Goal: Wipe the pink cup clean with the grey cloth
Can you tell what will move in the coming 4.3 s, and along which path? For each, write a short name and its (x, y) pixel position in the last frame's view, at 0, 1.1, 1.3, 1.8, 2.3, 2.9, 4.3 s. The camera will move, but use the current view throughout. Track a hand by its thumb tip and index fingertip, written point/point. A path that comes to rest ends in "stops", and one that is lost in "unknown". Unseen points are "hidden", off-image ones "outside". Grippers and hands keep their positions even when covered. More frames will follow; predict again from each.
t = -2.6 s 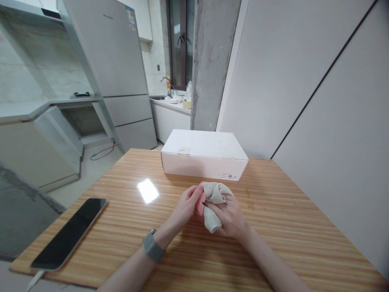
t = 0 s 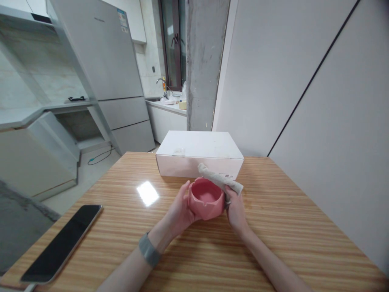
pink faceted cup: (207, 200) (213, 199) (214, 204) (208, 198) (211, 202) (204, 195) (213, 200)
left hand: (193, 184)/(207, 187) (194, 184)/(214, 195) (198, 187)/(213, 199) (198, 187)/(204, 184) (195, 187)/(212, 194) (197, 189)/(202, 180) (202, 195)/(208, 196)

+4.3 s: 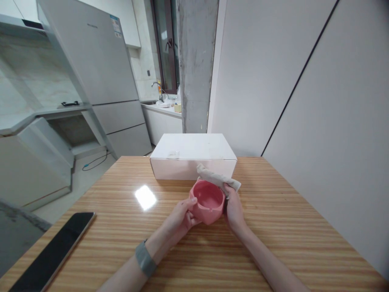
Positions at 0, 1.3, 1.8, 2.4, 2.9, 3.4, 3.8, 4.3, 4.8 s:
pink faceted cup: (207, 202) (198, 196) (198, 199) (197, 195) (198, 190) (196, 191) (202, 192) (197, 193) (203, 189)
grey cloth: hidden (216, 183) (216, 185) (220, 188) (219, 191) (218, 187) (221, 187) (218, 189) (225, 187)
left hand: (196, 197)/(203, 198) (185, 184)/(195, 182) (186, 185)/(196, 183) (200, 203)/(184, 177) (183, 186)/(198, 186) (187, 187)/(191, 184) (184, 186)/(198, 186) (187, 188)/(189, 183) (188, 188)/(189, 179)

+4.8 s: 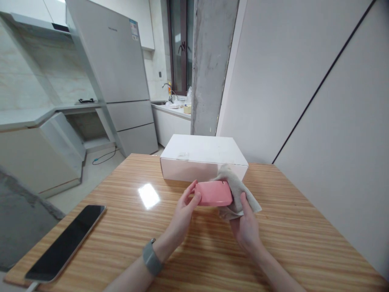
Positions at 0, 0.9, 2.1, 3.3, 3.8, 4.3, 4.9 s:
pink faceted cup: (213, 194) (212, 198) (221, 197) (213, 199) (208, 201) (217, 200) (204, 198)
grey cloth: (236, 193) (233, 193) (237, 185) (234, 194) (230, 197) (235, 185) (227, 197)
left hand: (198, 191)/(198, 182) (197, 192)/(194, 183) (204, 196)/(204, 184) (201, 194)/(198, 182) (207, 200)/(196, 182) (204, 197)/(200, 182) (203, 197)/(193, 182)
right hand: (240, 191)/(232, 185) (236, 191)/(229, 187) (242, 187)/(229, 183) (236, 191)/(224, 186) (230, 195)/(222, 188) (235, 191)/(228, 187) (229, 194)/(223, 187)

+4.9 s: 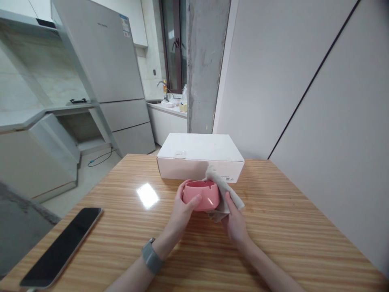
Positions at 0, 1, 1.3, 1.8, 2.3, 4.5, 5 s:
pink faceted cup: (202, 195) (202, 195) (202, 197) (208, 210) (197, 196) (200, 194) (202, 195)
left hand: (200, 194)/(191, 180) (200, 195)/(192, 180) (201, 195)/(191, 179) (195, 190)/(217, 203) (183, 182)/(202, 186) (192, 187)/(192, 183) (193, 188)/(191, 181)

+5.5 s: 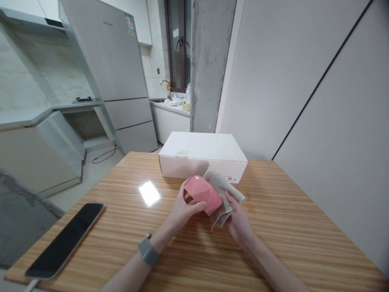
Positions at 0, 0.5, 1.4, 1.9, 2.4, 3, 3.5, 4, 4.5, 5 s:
pink faceted cup: (204, 195) (205, 198) (206, 198) (203, 194) (206, 195) (209, 196) (207, 192) (207, 196) (199, 196) (207, 202)
left hand: (207, 203)/(194, 180) (196, 190)/(196, 180) (197, 191)/(196, 177) (206, 202)/(193, 178) (196, 189)/(196, 182) (210, 206)/(196, 177) (214, 210)/(196, 178) (202, 196)/(198, 183) (184, 184)/(207, 191) (201, 196)/(199, 184)

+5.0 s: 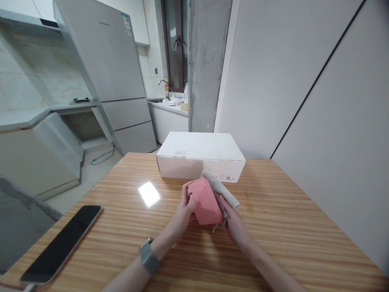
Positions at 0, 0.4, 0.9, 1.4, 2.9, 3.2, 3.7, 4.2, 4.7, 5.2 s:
pink faceted cup: (205, 201) (207, 199) (207, 198) (206, 197) (203, 200) (204, 198) (205, 197) (201, 194) (199, 194) (196, 192)
grey cloth: (221, 195) (223, 193) (223, 193) (224, 193) hidden (220, 194) (222, 194) (221, 197) (220, 200) (228, 199)
left hand: (198, 195)/(196, 184) (214, 218)/(198, 179) (215, 217)/(197, 181) (215, 215)/(195, 181) (195, 190)/(206, 192) (200, 194)/(196, 180) (214, 211)/(197, 182) (210, 206)/(194, 182) (207, 203)/(193, 182) (195, 189)/(192, 182)

